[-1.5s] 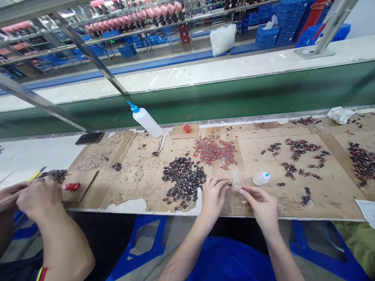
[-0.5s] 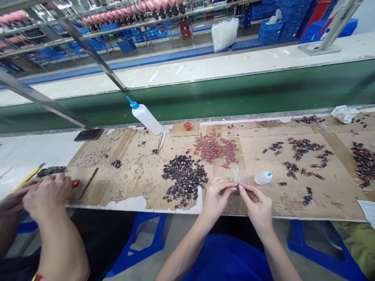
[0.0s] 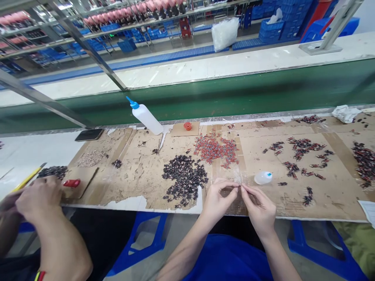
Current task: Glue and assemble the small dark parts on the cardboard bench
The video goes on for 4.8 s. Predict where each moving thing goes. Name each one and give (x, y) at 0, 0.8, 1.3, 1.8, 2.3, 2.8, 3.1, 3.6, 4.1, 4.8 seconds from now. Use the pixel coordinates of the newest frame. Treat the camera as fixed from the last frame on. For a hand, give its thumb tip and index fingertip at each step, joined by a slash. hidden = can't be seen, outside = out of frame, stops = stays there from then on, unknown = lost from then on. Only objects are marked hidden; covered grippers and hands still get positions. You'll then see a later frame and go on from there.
small clear glue bottle with blue tip: (262, 178) (262, 178) (270, 180) (267, 181) (251, 181) (253, 181) (251, 181) (261, 168) (261, 175) (261, 175)
small dark part: hidden hidden (230, 185) (230, 182) (230, 181) (230, 182) (230, 182) (230, 181) (230, 181) (239, 189)
left hand: (237, 189)/(241, 187) (206, 180)/(209, 183) (228, 186)/(232, 186) (227, 183)/(230, 180) (226, 184)/(228, 176) (225, 184)/(228, 177) (226, 184)/(228, 177) (224, 174)/(227, 174) (220, 168)/(225, 168) (234, 189)/(239, 185)
right hand: (242, 191)/(239, 188) (264, 183)/(272, 172) (263, 183)/(270, 180) (269, 176)/(267, 183) (248, 176)/(249, 183) (249, 176)/(250, 181) (247, 176)/(248, 182) (255, 173)/(271, 172) (256, 181)/(285, 176) (243, 190)/(243, 188)

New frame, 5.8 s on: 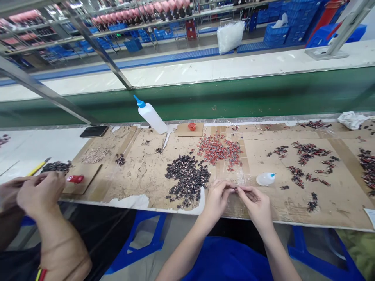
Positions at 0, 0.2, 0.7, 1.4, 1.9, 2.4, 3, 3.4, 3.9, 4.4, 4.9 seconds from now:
small clear glue bottle with blue tip: (265, 179) (265, 179) (265, 179) (265, 179) (265, 179) (271, 183) (267, 187) (252, 188) (250, 188) (250, 188) (265, 177)
small dark part: (236, 189) (235, 189) (239, 188) (242, 193) hidden hidden hidden hidden hidden hidden hidden
left hand: (231, 187)/(236, 189) (231, 187)/(235, 190) (236, 192)/(239, 191) (241, 195)/(242, 196) (210, 171)/(213, 173) (209, 176)/(214, 178) (227, 190)/(229, 190) (224, 189)/(228, 189) (225, 189)/(228, 189) (224, 189)/(227, 189) (224, 173)/(228, 172)
right hand: (237, 190)/(237, 190) (238, 191)/(237, 191) (240, 193)/(239, 191) (243, 197)/(241, 197) (270, 186)/(283, 176) (260, 185)/(272, 184) (267, 182)/(264, 185) (246, 185)/(246, 187) (246, 184)/(247, 191) (246, 184)/(247, 190) (257, 181)/(271, 176)

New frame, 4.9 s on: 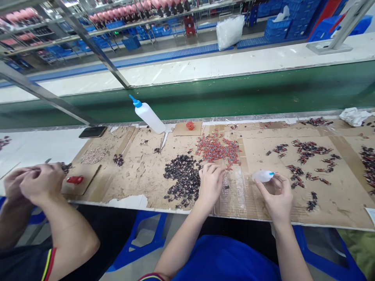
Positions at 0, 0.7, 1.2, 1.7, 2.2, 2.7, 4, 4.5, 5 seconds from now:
small clear glue bottle with blue tip: (263, 176) (260, 177) (260, 177) (260, 177) (260, 177) (260, 177) (259, 177) (265, 184) (255, 189)
left hand: (222, 172)/(226, 171) (227, 182)/(231, 184) (225, 187)/(227, 182) (222, 184)/(226, 184) (226, 187)/(231, 187) (230, 188)/(232, 188) (202, 172)/(210, 173) (224, 188)/(231, 190) (227, 189)/(231, 187)
right hand: (255, 180)/(270, 175) (234, 184)/(232, 182) (238, 182)/(236, 182) (235, 185)/(232, 183) (232, 187)/(229, 186) (235, 188)/(233, 185) (254, 184)/(260, 176) (263, 185)/(265, 181) (250, 186)/(254, 186)

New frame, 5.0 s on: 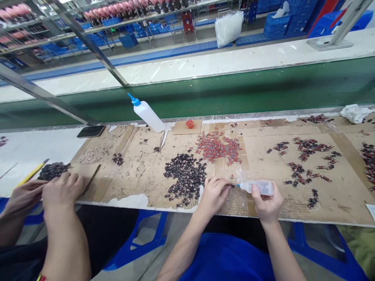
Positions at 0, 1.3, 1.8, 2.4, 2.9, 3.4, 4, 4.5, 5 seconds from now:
small clear glue bottle with blue tip: (257, 187) (257, 186) (268, 175) (262, 172) stops
small dark part: (233, 186) (233, 185) (231, 185) (233, 185) (234, 185) (236, 187) (236, 187) (237, 187) (246, 192)
small red part: hidden hidden hidden (239, 188) (237, 183) (238, 185) (238, 186) (239, 187) (248, 192)
left hand: (228, 187)/(232, 186) (229, 187)/(231, 187) (230, 175)/(234, 175) (233, 184)/(237, 187) (230, 187)/(233, 186) (232, 187)/(237, 187) (232, 187)/(237, 189) (234, 189)/(238, 188) (240, 192)/(244, 189)
right hand: (251, 184)/(255, 184) (255, 181)/(259, 188) (257, 176)/(277, 174) (241, 193)/(244, 185) (239, 186)/(238, 185) (238, 188)/(238, 187) (237, 191)/(235, 190) (238, 192)/(237, 188) (249, 196)/(247, 194)

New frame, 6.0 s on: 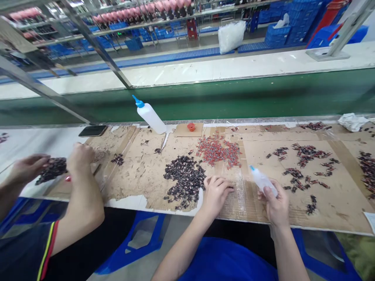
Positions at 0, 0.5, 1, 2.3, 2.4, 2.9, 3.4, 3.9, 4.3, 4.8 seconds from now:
small clear glue bottle with blue tip: (264, 182) (266, 186) (258, 186) (253, 184) (258, 185) (259, 175) stops
small red part: hidden hidden hidden hidden hidden hidden (233, 176) (233, 181) (234, 184) (236, 185)
left hand: (231, 189)/(234, 189) (226, 189)/(234, 189) (228, 187)/(233, 183) (226, 186)/(231, 182) (226, 187)/(231, 182) (228, 169)/(228, 169) (230, 176)/(235, 177) (227, 186)/(231, 184) (226, 186)/(232, 186) (232, 189)/(235, 189)
right hand: (262, 185)/(261, 183) (268, 181)/(263, 185) (258, 181)/(258, 188) (252, 179)/(252, 186) (257, 179)/(257, 185) (252, 177)/(266, 172) (240, 182)/(239, 178) (237, 184)/(236, 185) (235, 186)/(235, 187) (237, 190)/(235, 190)

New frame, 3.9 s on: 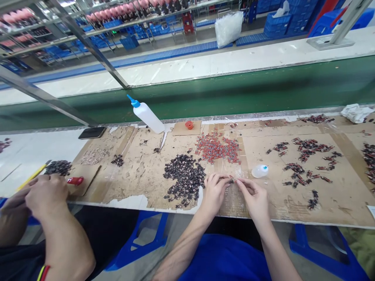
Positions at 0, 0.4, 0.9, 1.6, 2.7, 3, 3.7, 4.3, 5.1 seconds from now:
small clear glue bottle with blue tip: (260, 171) (260, 171) (260, 171) (260, 171) (262, 175) (268, 184) (251, 184) (252, 184) (269, 172)
small dark part: (231, 181) (233, 183) (235, 184) (238, 188) hidden hidden hidden hidden hidden
small red part: (233, 178) (234, 181) (236, 182) (240, 187) hidden hidden hidden hidden hidden
left hand: (227, 183)/(231, 181) (226, 183)/(232, 183) (232, 186)/(235, 186) (236, 192)/(239, 191) (222, 184)/(226, 188) (228, 193)/(231, 192) (227, 191)/(229, 190) (227, 191)/(229, 190) (226, 183)/(229, 183)
right hand: (237, 182)/(236, 182) (235, 183)/(235, 185) (236, 187)/(235, 187) (240, 192)/(239, 189) (251, 179)/(260, 177) (270, 179)/(268, 179) (249, 179)/(250, 185) (251, 179)/(252, 186) (261, 178)/(276, 180)

